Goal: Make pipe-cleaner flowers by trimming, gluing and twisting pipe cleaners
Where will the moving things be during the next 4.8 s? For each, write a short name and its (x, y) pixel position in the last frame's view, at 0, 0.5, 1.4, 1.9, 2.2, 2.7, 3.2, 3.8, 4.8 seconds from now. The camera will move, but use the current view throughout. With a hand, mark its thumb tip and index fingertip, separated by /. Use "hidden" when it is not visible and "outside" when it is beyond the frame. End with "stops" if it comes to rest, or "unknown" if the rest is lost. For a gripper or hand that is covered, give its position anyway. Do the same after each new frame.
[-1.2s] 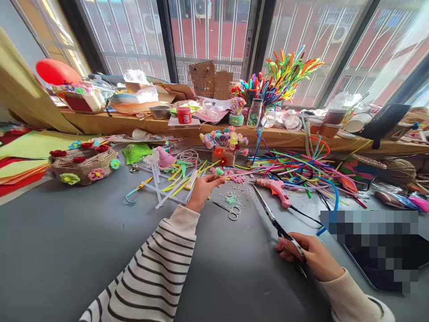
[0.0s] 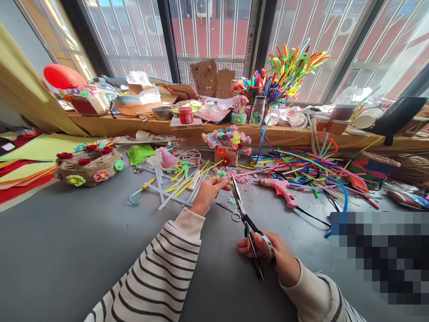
large black-handled scissors: (246, 220) (249, 218) (251, 218) (252, 217) (253, 215) (263, 216) (264, 215) (261, 217) (260, 217)
mint green pipe-cleaner flower: (222, 174) (227, 178) (230, 177) (229, 177) (229, 176) (226, 174) (220, 174) stops
left hand: (229, 181)/(228, 188) (234, 186)/(233, 193) (237, 185)/(235, 193) (236, 185)/(234, 194) (234, 184)/(234, 192) (233, 183)/(233, 185) (230, 179)/(227, 184) (231, 180)/(228, 183) (229, 177)/(226, 186)
right hand: (253, 232)/(244, 249) (254, 229)/(246, 246) (253, 232)/(254, 243) (252, 232)/(256, 243) (252, 232)/(256, 241) (266, 225)/(271, 239) (261, 228)/(260, 232) (258, 232)/(258, 235) (259, 230)/(253, 231)

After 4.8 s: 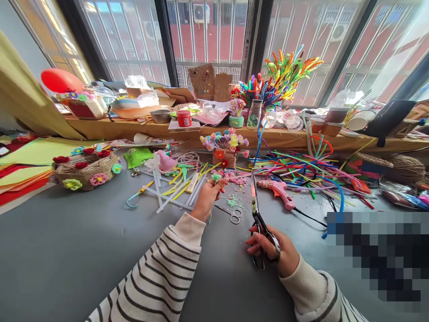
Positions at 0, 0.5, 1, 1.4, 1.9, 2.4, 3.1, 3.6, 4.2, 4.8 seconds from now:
large black-handled scissors: (257, 218) (255, 216) (253, 219) (251, 222) stops
mint green pipe-cleaner flower: (216, 177) (210, 177) (209, 178) (212, 179) (214, 180) (217, 180) (223, 181) (224, 182) (225, 181) (228, 184)
left hand: (226, 179)/(224, 188) (226, 180)/(224, 183) (226, 181)/(226, 182) (228, 182)/(228, 186) (230, 184)/(228, 188) (233, 186)/(231, 191) (235, 187)/(234, 191) (236, 188)/(233, 193) stops
right hand: (257, 232)/(252, 233) (258, 232)/(250, 229) (260, 236)/(249, 239) (260, 240)/(248, 243) (258, 242)/(247, 245) (255, 234)/(246, 244) (259, 237)/(249, 248) (255, 239)/(250, 250) (254, 242)/(254, 253) (256, 240)/(247, 247)

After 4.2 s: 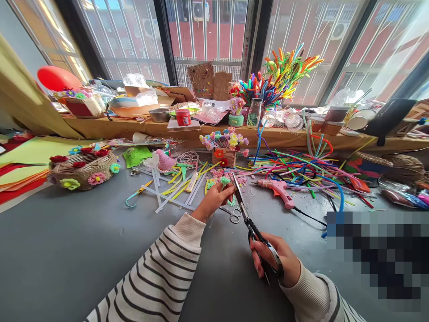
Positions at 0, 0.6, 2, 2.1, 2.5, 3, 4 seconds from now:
large black-handled scissors: (249, 224) (248, 221) (247, 218) (248, 218) (253, 216) (263, 219) (287, 225)
right hand: (254, 242)/(254, 252) (256, 239)/(247, 247) (254, 228)/(249, 245) (253, 229)/(250, 245) (249, 228)/(256, 240) (264, 236)/(275, 242) (237, 194)/(233, 192)

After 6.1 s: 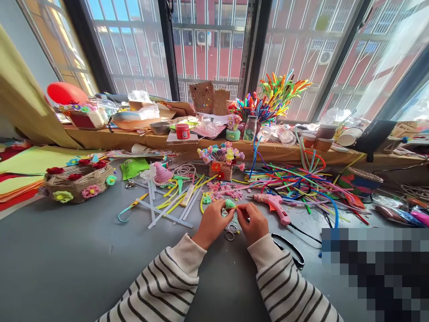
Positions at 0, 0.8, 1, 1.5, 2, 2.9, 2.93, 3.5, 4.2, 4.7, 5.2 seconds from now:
left hand: (232, 210)/(229, 214) (231, 207)/(227, 212) (231, 207)/(227, 212) (229, 209)/(228, 211) (230, 209)/(228, 211) (230, 208)/(231, 207) (230, 207)/(231, 207) (231, 209)/(232, 205) (231, 208)/(228, 210) stops

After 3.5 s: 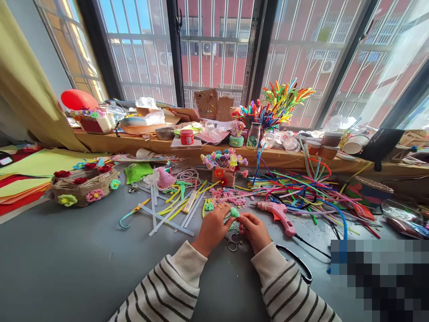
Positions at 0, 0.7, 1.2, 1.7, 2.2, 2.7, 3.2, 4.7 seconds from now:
mint green pipe-cleaner flower: (234, 212) (233, 211) (233, 211) (233, 212) (233, 212) (233, 211) (236, 217) (236, 227)
left hand: (234, 217)/(235, 214) (234, 217)/(231, 218) (234, 217)/(230, 220) (233, 215)/(230, 219) (235, 216)/(232, 219) (235, 215)/(233, 217) (233, 219)/(234, 220) (235, 225)/(242, 222)

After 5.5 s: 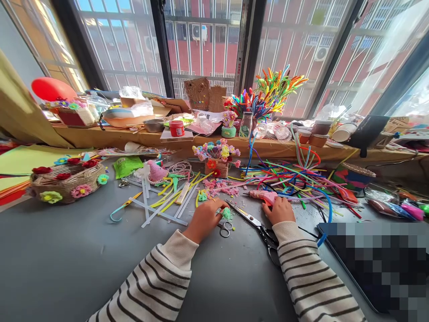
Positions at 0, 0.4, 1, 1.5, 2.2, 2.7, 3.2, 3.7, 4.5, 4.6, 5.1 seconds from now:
mint green pipe-cleaner flower: (227, 214) (225, 212) (221, 209) (221, 208) (220, 207) (217, 208) (214, 203) (215, 206) (261, 211) (270, 208) (269, 198)
pink hot glue gun: (268, 198) (268, 197) (269, 193) (271, 189) stops
left hand: (223, 211)/(229, 209) (223, 210)/(228, 208) (217, 210)/(221, 209) (214, 210)/(219, 206) (216, 209)/(216, 211) (213, 212)/(213, 210) (209, 208)/(212, 206) (211, 210)/(212, 206) (260, 213)/(263, 215) (267, 209)/(268, 211) (270, 199)/(271, 205)
right hand: (265, 203)/(274, 201) (266, 202)/(275, 199) (267, 200)/(276, 196) (268, 196)/(279, 191) (267, 194)/(276, 193) (268, 194)/(278, 193) (268, 194)/(279, 192) (269, 194)/(279, 192) (268, 194)/(279, 192) (269, 194)/(279, 192) (271, 196)/(279, 192)

